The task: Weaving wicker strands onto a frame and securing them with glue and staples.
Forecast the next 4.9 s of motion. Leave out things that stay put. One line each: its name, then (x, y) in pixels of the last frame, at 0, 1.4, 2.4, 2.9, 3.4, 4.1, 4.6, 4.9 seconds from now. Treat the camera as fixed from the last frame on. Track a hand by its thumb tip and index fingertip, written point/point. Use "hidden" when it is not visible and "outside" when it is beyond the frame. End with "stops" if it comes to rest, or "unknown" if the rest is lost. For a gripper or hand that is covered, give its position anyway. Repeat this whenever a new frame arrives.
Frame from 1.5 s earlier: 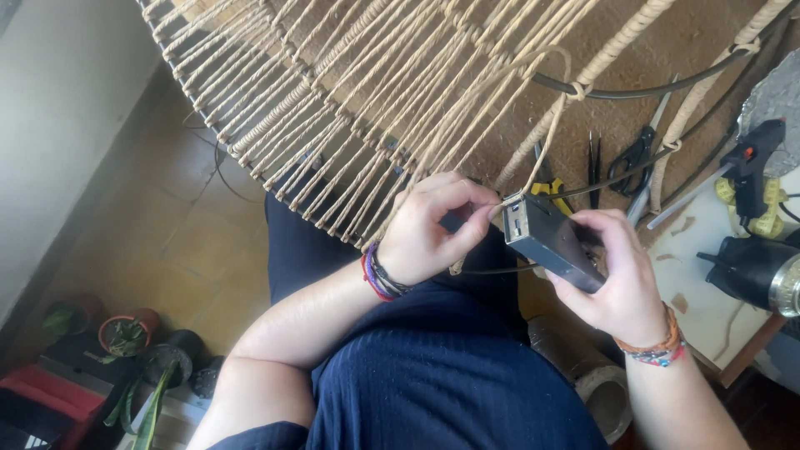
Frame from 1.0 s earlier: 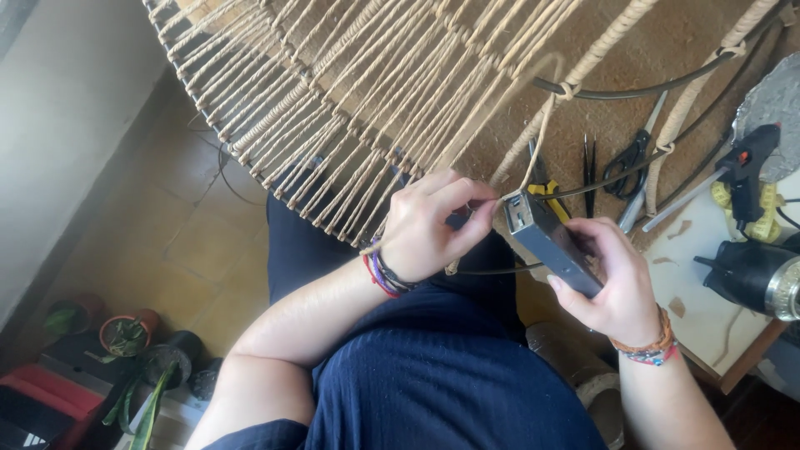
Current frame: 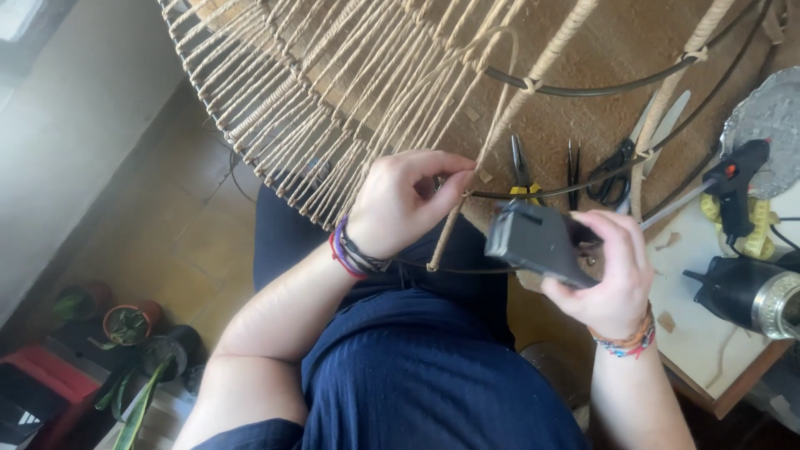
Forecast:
dark gray staple gun: (538, 243) (531, 89) stops
black tweezers: (572, 175) (572, 175) (572, 175) (572, 175) (572, 175) (553, 247) (505, 217) (505, 217)
right hand: (547, 256)/(579, 211) (482, 188)/(495, 174) (471, 174)/(476, 157) (514, 163)/(500, 156) (576, 205)/(586, 188) (551, 260)/(556, 235) (516, 227)/(511, 214) (518, 225)/(511, 211)

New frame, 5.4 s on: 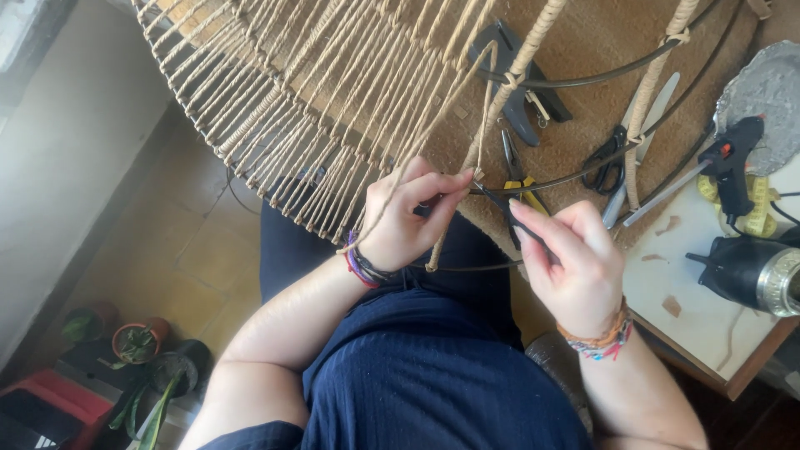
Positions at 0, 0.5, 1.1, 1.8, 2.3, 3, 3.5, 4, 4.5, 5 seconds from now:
black tweezers: (510, 215) (515, 212) (497, 197) (507, 209) (503, 205) (504, 207) (501, 206) stops

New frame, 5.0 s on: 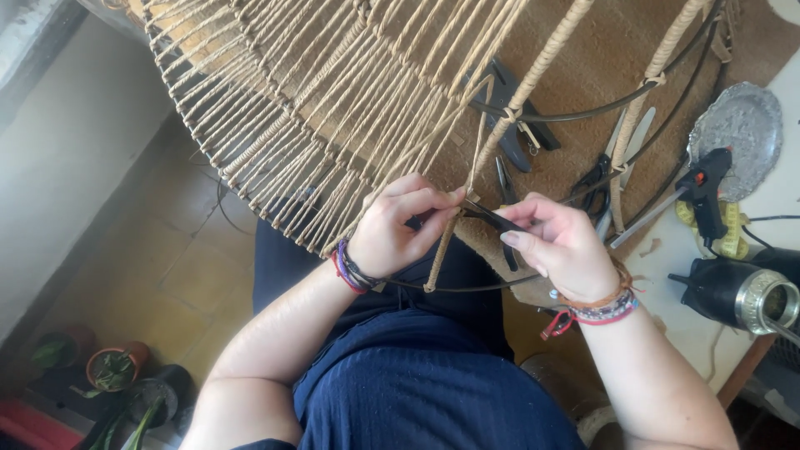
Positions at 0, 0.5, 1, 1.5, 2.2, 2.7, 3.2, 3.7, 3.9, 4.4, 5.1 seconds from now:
dark gray staple gun: (511, 116) (511, 116) (511, 116) (511, 116) (511, 116) (504, 118) (581, 201) (521, 238) (509, 248) (525, 291) (513, 305)
black tweezers: (498, 222) (498, 221) (498, 217) (585, 230) (567, 198) (543, 211) stops
loose tan wicker strand: (481, 131) (482, 131) (489, 126) (483, 125) (484, 134) (484, 131) (473, 135) (476, 144) (468, 150) (464, 139) (464, 139)
left hand: (455, 208)/(458, 202) (457, 207)/(459, 199) (461, 203)/(460, 194) (448, 193)/(446, 192) (450, 198)/(444, 200) (446, 206)/(445, 202) (433, 211)/(435, 209) (433, 216)/(438, 217) (436, 222)/(439, 222) (464, 280)/(465, 219) (492, 316)/(490, 289)
right hand: (508, 237)/(500, 222) (504, 231)/(499, 214) (501, 230)/(497, 217) (566, 238)/(571, 223) (564, 227)/(548, 216) (504, 153)/(538, 113) (595, 245)/(604, 222) (509, 264)/(520, 218) (512, 270)/(520, 227) (512, 287)/(510, 246) (490, 314)/(487, 292)

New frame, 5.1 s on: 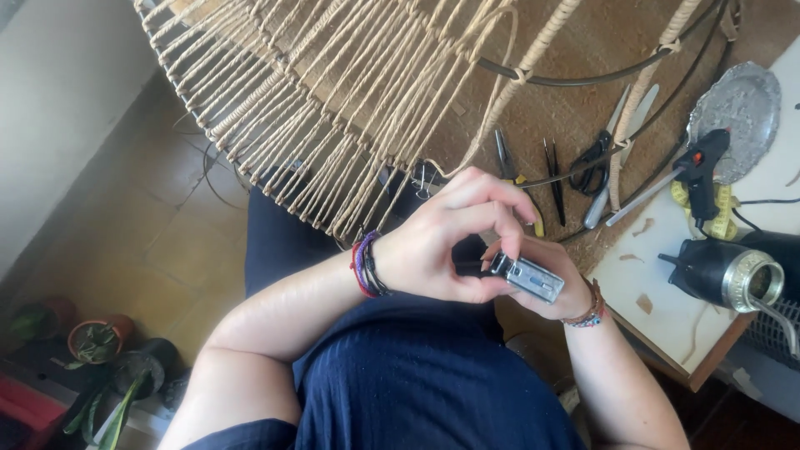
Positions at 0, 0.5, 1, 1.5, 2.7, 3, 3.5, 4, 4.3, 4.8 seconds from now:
dark gray staple gun: (528, 276) (543, 272) (529, 282) (535, 274) (552, 267) (545, 281) (544, 275) (507, 238) (539, 254) (602, 269)
yellow-handled needle-nose pliers: (511, 177) (511, 177) (511, 177) (511, 177) (511, 177) (511, 177) (511, 177) (503, 178) (546, 233) (636, 313)
left hand: (506, 288)/(507, 259) (525, 278)/(524, 252) (506, 291)/(497, 272) (513, 282)/(513, 259) (488, 239)/(499, 214) (518, 277)/(528, 241) (532, 304)/(539, 244) (501, 249)/(502, 213) (503, 252)/(527, 213) (537, 258)/(582, 227)
right hand: (495, 289)/(493, 267) (513, 286)/(502, 265) (501, 291)/(494, 274) (510, 286)/(495, 266) (528, 273)/(524, 249) (521, 281)/(517, 247) (509, 300)/(494, 260) (501, 227)/(523, 181) (552, 261)/(558, 229) (659, 323)/(653, 289)

